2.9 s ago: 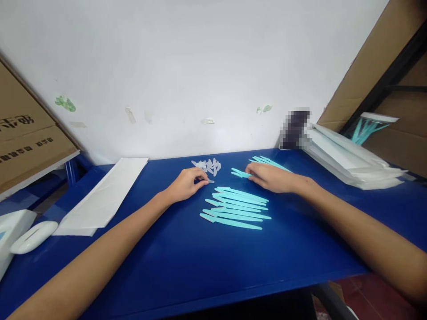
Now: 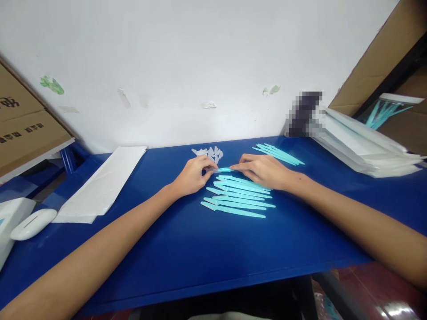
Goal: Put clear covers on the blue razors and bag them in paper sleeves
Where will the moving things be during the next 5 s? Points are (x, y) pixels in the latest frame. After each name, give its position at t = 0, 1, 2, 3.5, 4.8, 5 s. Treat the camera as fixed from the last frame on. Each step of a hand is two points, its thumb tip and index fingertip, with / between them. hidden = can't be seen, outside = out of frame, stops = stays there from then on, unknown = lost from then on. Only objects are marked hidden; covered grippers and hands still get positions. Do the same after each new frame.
blue razor: (228, 170) (223, 171) (235, 166) (241, 167) stops
clear razor cover: (217, 171) (217, 171) (227, 166) (232, 165) stops
blue razor: hidden hidden (236, 180) (240, 178) (238, 163) (239, 164)
left hand: (213, 171)/(218, 171) (216, 172)/(218, 167) (213, 160)/(213, 166) (203, 155)/(197, 168) (205, 165)/(208, 165) (207, 166)/(211, 162)
right hand: (243, 170)/(230, 169) (236, 171)/(222, 171) (241, 166)/(233, 163) (248, 180)/(247, 179) (244, 168)/(239, 165) (244, 167)/(237, 165)

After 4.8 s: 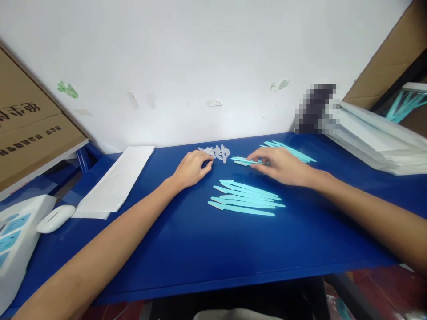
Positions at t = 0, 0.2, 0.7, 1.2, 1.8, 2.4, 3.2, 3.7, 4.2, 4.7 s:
blue razor: (246, 161) (246, 161) (248, 155) (247, 155) (245, 161) (245, 161) (248, 152) (251, 150) (240, 169) (234, 171)
clear razor cover: hidden hidden hidden hidden (219, 164) (221, 167) (223, 168) (223, 168) (226, 172) (225, 172)
left hand: (211, 163)/(215, 163) (214, 164)/(218, 160) (222, 169)/(226, 160) (215, 167)/(219, 160) (219, 169)/(221, 167) (220, 170)/(222, 172) (220, 169)/(225, 170) (219, 167)/(223, 167) (224, 173)/(227, 172) (223, 173)/(228, 172)
right hand: (251, 165)/(246, 163) (251, 165)/(244, 162) (250, 164)/(244, 153) (251, 158)/(253, 169) (250, 160)/(248, 165) (251, 159)/(252, 165) (251, 155)/(254, 166) (252, 154)/(246, 151) (247, 171)/(234, 166) (247, 173)/(234, 168)

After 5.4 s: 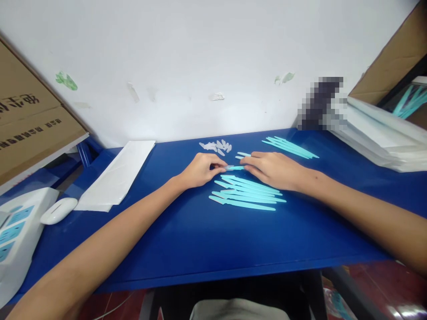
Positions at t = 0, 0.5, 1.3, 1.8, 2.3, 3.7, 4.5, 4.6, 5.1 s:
blue razor: (238, 168) (240, 168) (241, 164) (240, 165) (242, 153) (249, 158) stops
clear razor cover: (228, 168) (229, 169) (229, 163) (232, 164) (231, 151) (242, 154) stops
left hand: (226, 169)/(229, 168) (226, 169)/(229, 170) (227, 162)/(226, 165) (231, 163)/(224, 171) (223, 150)/(226, 154) (214, 162)/(224, 162) (211, 156)/(214, 156) (210, 156)/(214, 155) (203, 152)/(209, 151)
right hand: (246, 167)/(240, 165) (247, 167)/(248, 165) (246, 165)/(240, 164) (243, 168)/(246, 177) (250, 157)/(243, 159) (247, 185)/(245, 183) (253, 183)/(253, 183) (253, 180)/(250, 181) (253, 178)/(249, 182)

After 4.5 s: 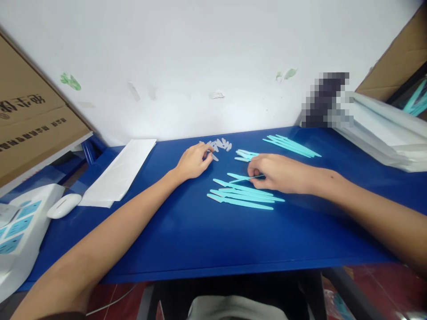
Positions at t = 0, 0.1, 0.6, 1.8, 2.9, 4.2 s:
blue razor: (244, 178) (242, 176) (242, 175) (251, 172) (251, 171) (245, 156)
left hand: (210, 155)/(214, 154) (210, 155)/(214, 154) (203, 151)/(209, 150) (213, 159)/(214, 159) (209, 157)/(217, 156) (210, 160)/(219, 159)
right hand: (252, 181)/(253, 181) (251, 178)/(250, 180) (252, 177)/(248, 181) (260, 181)/(272, 179) (259, 177)/(265, 177) (253, 159)/(248, 156)

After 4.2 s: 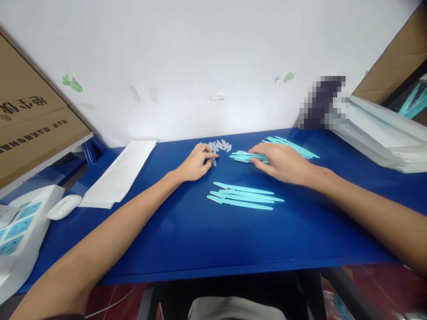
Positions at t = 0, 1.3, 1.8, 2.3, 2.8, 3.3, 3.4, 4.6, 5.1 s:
blue razor: (245, 157) (247, 154) (239, 167) (239, 169) (235, 171) (237, 165) stops
clear razor cover: (216, 156) (221, 161) (225, 168) (228, 170) (227, 171) (232, 163) (233, 163) stops
left hand: (210, 161)/(219, 160) (219, 162)/(222, 161) (224, 170)/(226, 169) (226, 172)/(228, 169) (230, 173)/(233, 171) (232, 161)/(221, 172) (231, 159)/(220, 169) (206, 156)/(210, 148) (211, 156)/(212, 159)
right hand: (252, 161)/(247, 157) (249, 158)/(246, 157) (249, 168)/(239, 166) (248, 170)/(239, 168) (243, 173)/(238, 174) (243, 169)/(236, 174) (244, 166)/(237, 167) (243, 195)/(236, 187) (246, 186)/(245, 188)

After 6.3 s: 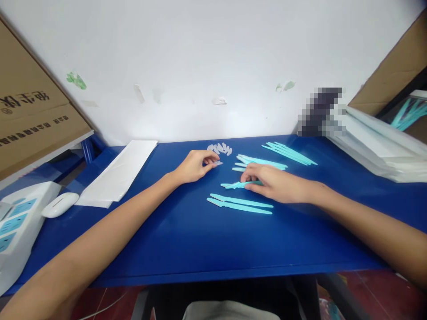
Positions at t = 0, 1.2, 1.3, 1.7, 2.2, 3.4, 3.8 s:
blue razor: (239, 185) (242, 175) (239, 176) (242, 168) (243, 172) (241, 174) (240, 176)
clear razor cover: (218, 164) (224, 165) (223, 165) (226, 169) (227, 173) stops
left hand: (219, 165)/(220, 163) (221, 166)/(223, 167) (221, 166)/(224, 167) (224, 170)/(225, 169) (225, 173)/(228, 173) (226, 175)/(229, 178) (226, 174)/(226, 175)
right hand: (244, 186)/(243, 186) (250, 177)/(242, 176) (249, 178)/(240, 175) (255, 169)/(241, 165) (255, 172)/(241, 170) (251, 175)/(239, 174) (250, 177)/(238, 175)

